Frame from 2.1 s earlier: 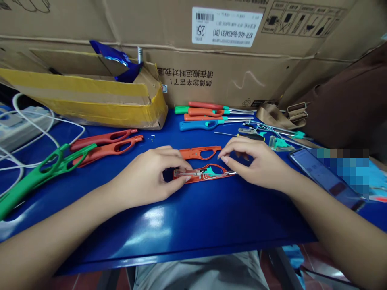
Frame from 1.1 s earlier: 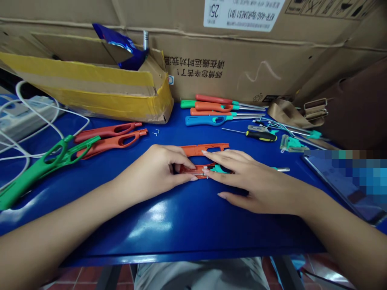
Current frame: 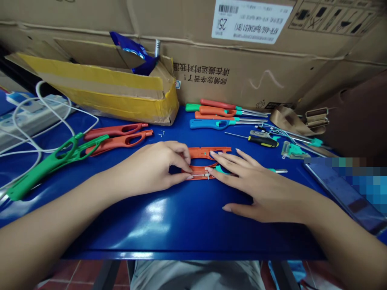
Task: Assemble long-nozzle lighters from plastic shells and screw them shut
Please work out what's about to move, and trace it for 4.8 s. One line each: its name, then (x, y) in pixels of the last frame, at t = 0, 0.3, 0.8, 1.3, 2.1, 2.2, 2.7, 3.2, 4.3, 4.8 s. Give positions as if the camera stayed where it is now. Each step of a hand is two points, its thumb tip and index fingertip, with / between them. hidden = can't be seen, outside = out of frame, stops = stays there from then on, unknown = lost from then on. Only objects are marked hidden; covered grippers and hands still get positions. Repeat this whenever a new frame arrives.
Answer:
left hand: (191, 177)/(195, 176) (191, 177)/(195, 177) (192, 180)/(192, 174) (196, 179)/(197, 176) (199, 180)/(210, 173) (201, 179)/(212, 172) (202, 177)/(211, 176) (203, 178)/(212, 172) (204, 174)/(209, 172) (205, 175)/(209, 171)
right hand: (227, 207)/(208, 174) (223, 210)/(205, 173) (226, 196)/(209, 177) (222, 196)/(206, 180) (228, 171)/(226, 173) (226, 172)/(225, 175) (226, 172)/(224, 174) (225, 177)/(221, 179) (223, 182)/(218, 182) (230, 177)/(226, 182)

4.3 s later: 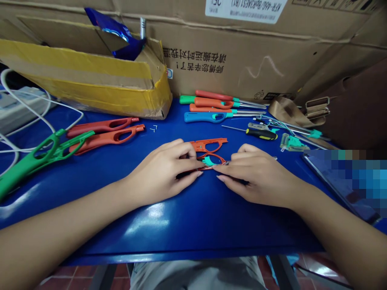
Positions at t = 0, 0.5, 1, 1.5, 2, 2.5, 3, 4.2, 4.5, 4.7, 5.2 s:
orange lighter body with teal trigger and metal nozzle: (206, 164) (206, 163) (206, 163) (205, 163) (202, 162) (203, 162) (206, 164) (205, 169) (203, 171) stops
orange plastic half shell: (201, 146) (201, 146) (201, 146) (206, 146) (215, 148) (219, 147) (224, 141) (205, 162) (204, 165) stops
left hand: (200, 170)/(205, 168) (201, 171)/(206, 167) (198, 171)/(205, 166) (199, 173)/(207, 161) (193, 171)/(192, 158) (194, 170)/(195, 163) (198, 171)/(202, 158) (188, 172)/(190, 162) stops
right hand: (220, 178)/(215, 177) (227, 173)/(223, 177) (229, 168)/(221, 170) (229, 154)/(224, 153) (229, 159)/(230, 159) (229, 156)/(227, 156) (238, 148)/(241, 151) (215, 169)/(210, 156) (216, 173)/(211, 160) stops

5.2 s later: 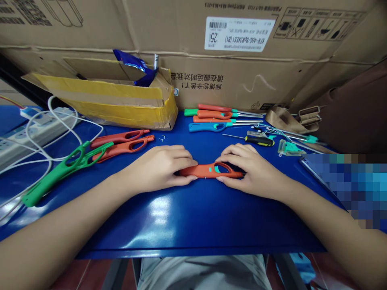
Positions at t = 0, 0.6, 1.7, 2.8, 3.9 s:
orange lighter body with teal trigger and metal nozzle: (207, 176) (208, 175) (208, 174) (207, 163) (205, 169)
left hand: (194, 177)/(197, 169) (196, 177)/(198, 170) (194, 177)/(200, 168) (204, 165)/(194, 175) (195, 178)/(201, 167)
right hand: (219, 177)/(216, 167) (220, 177)/(216, 166) (222, 177)/(214, 163) (225, 175)/(216, 157) (229, 174)/(224, 169)

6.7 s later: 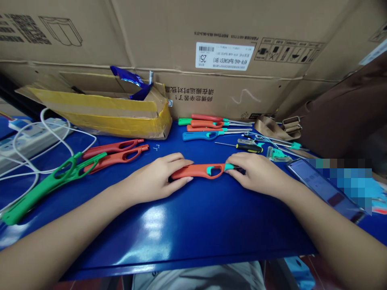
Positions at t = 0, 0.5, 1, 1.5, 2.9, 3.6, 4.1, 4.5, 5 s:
orange lighter body with teal trigger and metal nozzle: (200, 172) (203, 169) (205, 173) (205, 178) (214, 178) stops
orange plastic half shell: (199, 170) (201, 167) (204, 172) (204, 176) (213, 176) stops
black and yellow screwdriver: (246, 147) (246, 147) (245, 148) (202, 155) (221, 149) (243, 148) (244, 158) (242, 160) (235, 171)
small silver screw: hidden hidden hidden hidden (179, 152) (191, 163) (193, 175) (193, 176) hidden
left hand: (192, 179)/(196, 167) (187, 175)/(189, 163) (189, 181)/(195, 170) (195, 188)/(200, 174) (196, 182)/(197, 184) (193, 168)/(193, 169) (195, 180)/(195, 179) (194, 181)/(195, 180) (193, 183)/(192, 183)
right hand: (228, 170)/(227, 171) (229, 169)/(227, 169) (248, 151)/(244, 146) (204, 156)/(198, 153) (220, 144)/(219, 146) (248, 134)/(247, 142) (245, 145)/(242, 152) (243, 148)/(240, 156) (236, 165)/(234, 167)

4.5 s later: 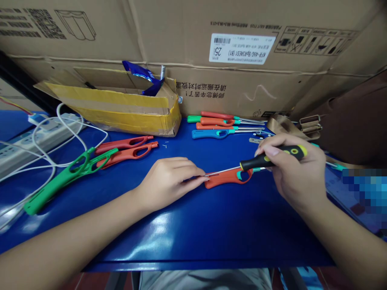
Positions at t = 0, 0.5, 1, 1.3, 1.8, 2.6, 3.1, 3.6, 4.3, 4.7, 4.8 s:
black and yellow screwdriver: (261, 161) (255, 173) (263, 167) (259, 169) (261, 170) (257, 166) (254, 164) (264, 152) (264, 156) (259, 162) (257, 163)
small silver screw: (206, 176) hidden hidden hidden hidden hidden hidden (212, 180) (213, 180) (210, 184) (210, 184)
left hand: (206, 180)/(207, 179) (205, 182)/(203, 182) (205, 182)/(204, 183) (206, 183)/(205, 182) (206, 182)/(205, 182) (212, 191)/(212, 175) (215, 196)/(219, 175) (215, 185)/(216, 185) (215, 184)/(217, 185) (213, 195)/(220, 176) (213, 195)/(220, 177)
right hand: (262, 148)/(259, 156) (255, 166)/(253, 169) (264, 156)/(263, 162) (262, 160)/(262, 164) (263, 159)/(262, 164) (255, 169)/(254, 158) (256, 158)/(252, 154) (273, 140)/(265, 140) (271, 145)/(266, 144) (262, 156)/(258, 152) (259, 158)/(256, 154)

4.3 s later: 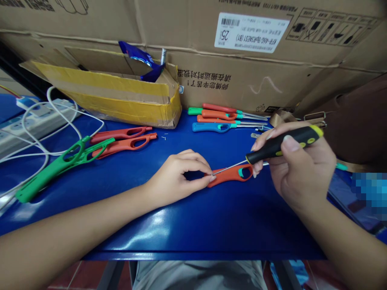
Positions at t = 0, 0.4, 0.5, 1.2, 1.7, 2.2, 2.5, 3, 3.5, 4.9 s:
black and yellow screwdriver: (270, 150) (264, 156) (263, 157) (259, 159) (258, 161) (237, 149) (234, 145) (237, 155) (238, 156) (239, 147)
left hand: (215, 178)/(217, 179) (212, 189)/(220, 170) (212, 189)/(220, 171) (212, 189)/(219, 172) (212, 189)/(219, 172) (213, 189)/(220, 173) (213, 189)/(218, 173) stops
right hand: (278, 139)/(272, 138) (267, 150)/(263, 146) (264, 152)/(261, 148) (260, 157)/(256, 151) (257, 160)/(253, 153) (226, 154)/(225, 130) (226, 160)/(220, 119) (228, 170)/(223, 123) (251, 162)/(230, 123) (243, 155)/(229, 119)

